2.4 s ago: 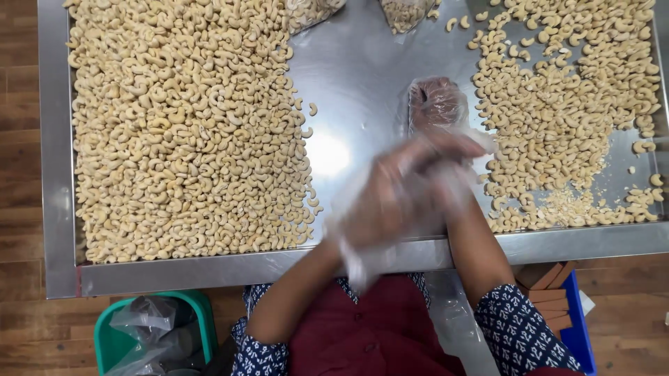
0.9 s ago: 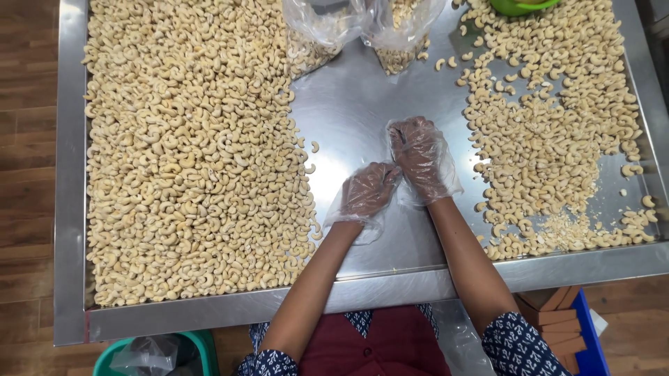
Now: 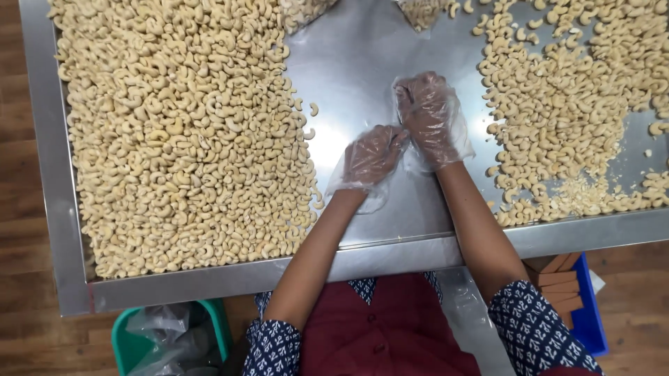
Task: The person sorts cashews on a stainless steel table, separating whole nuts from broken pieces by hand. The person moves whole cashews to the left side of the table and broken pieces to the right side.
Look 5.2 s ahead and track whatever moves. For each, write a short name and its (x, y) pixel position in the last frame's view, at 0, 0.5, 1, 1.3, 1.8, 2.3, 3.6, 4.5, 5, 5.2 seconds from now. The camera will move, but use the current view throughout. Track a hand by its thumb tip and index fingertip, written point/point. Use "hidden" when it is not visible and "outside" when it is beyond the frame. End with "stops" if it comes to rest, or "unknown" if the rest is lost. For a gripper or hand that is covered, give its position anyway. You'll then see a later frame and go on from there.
right hand: (395, 85)/(405, 91) (396, 87)/(404, 90) (397, 86)/(403, 88) (399, 86)/(405, 89) (400, 88)/(404, 89) (399, 85)/(404, 88) (397, 84)/(404, 88) (400, 85)/(404, 87) (400, 84)/(405, 81) (408, 81)/(420, 45)

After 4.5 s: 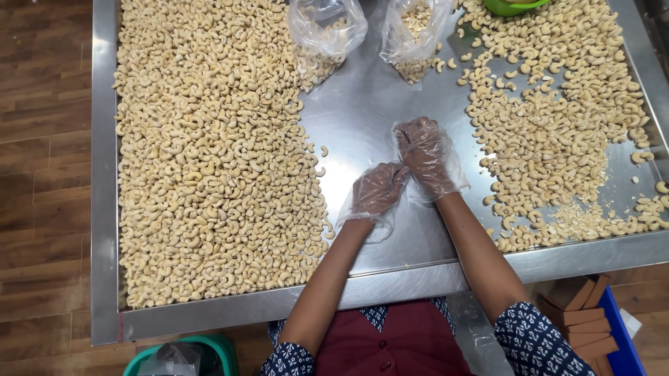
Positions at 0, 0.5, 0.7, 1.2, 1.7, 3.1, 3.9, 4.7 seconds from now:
right hand: (398, 132)/(402, 134) (397, 131)/(402, 129) (404, 128)/(411, 99) (392, 127)/(406, 120) (396, 133)/(404, 135) stops

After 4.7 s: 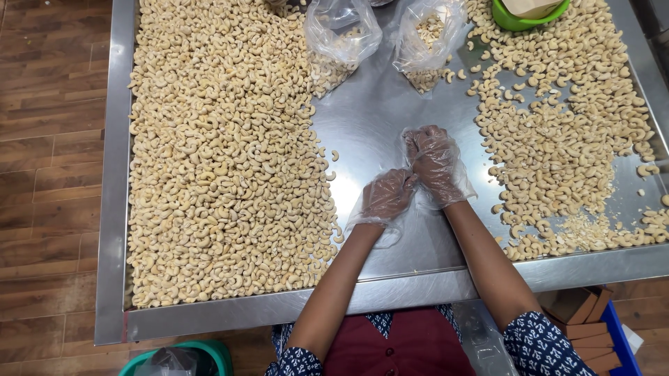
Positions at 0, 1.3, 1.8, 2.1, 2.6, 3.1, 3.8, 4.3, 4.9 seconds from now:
handful of cashews: hidden hidden hidden (561, 133) (443, 150) (437, 135) stops
left hand: (415, 178)/(408, 180) (415, 180)/(411, 181) (401, 173)/(405, 180) (388, 159)/(371, 136) (380, 154)/(360, 139) (383, 151)/(372, 143) (384, 158)/(380, 152) stops
right hand: (406, 141)/(412, 142) (522, 127)/(550, 116) (523, 138)/(540, 131) (553, 136)/(559, 124) (432, 146)/(435, 131) (458, 136)/(459, 130) (425, 141)/(424, 150) (435, 147)/(435, 152) (448, 152)/(454, 155)

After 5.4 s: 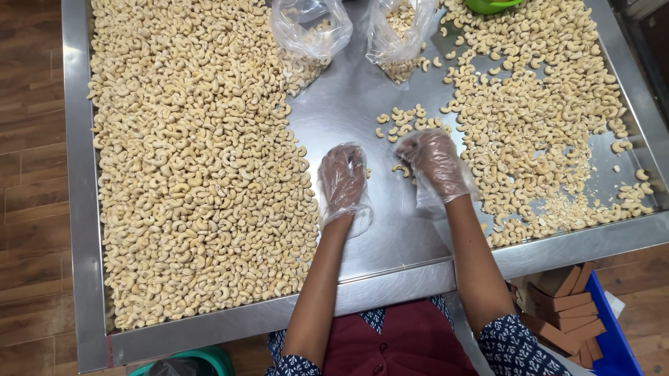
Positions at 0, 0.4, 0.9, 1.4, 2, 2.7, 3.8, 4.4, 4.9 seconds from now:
right hand: (420, 138)/(414, 130) (428, 135)/(418, 126) (437, 136)/(429, 137) (430, 130)/(431, 133) (418, 175)/(414, 171) (447, 149)/(457, 150) (440, 145)/(441, 143) (420, 148)/(428, 149) (410, 146)/(412, 147)

